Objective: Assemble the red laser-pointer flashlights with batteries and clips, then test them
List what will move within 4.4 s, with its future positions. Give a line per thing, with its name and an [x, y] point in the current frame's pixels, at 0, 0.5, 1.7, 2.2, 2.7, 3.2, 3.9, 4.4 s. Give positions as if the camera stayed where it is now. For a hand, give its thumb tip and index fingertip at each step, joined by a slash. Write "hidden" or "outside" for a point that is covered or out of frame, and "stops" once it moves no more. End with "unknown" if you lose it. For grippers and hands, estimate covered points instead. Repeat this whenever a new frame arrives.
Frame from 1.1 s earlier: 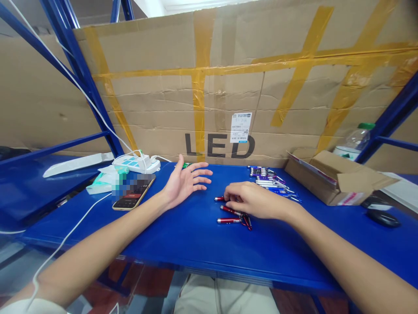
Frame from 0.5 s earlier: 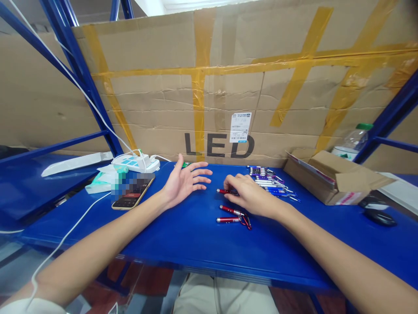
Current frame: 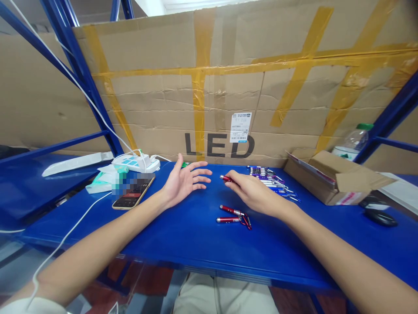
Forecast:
red laser-pointer flashlight: [227, 179] [225, 182] [226, 190] [224, 193] [222, 190] [226, 185] stops
right hand: [226, 183]/[226, 185] [225, 186]/[220, 186] [225, 192]/[225, 199] [224, 195]/[226, 203] [222, 193]/[222, 199] [225, 188]/[224, 193] [227, 187]/[225, 192] [229, 189]/[225, 193]

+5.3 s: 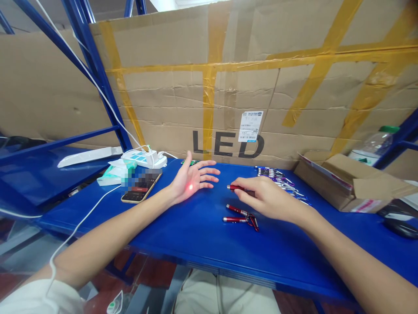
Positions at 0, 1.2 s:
red laser-pointer flashlight: [234, 188] [235, 206]
right hand: [236, 191]/[229, 193] [231, 201]/[238, 205]

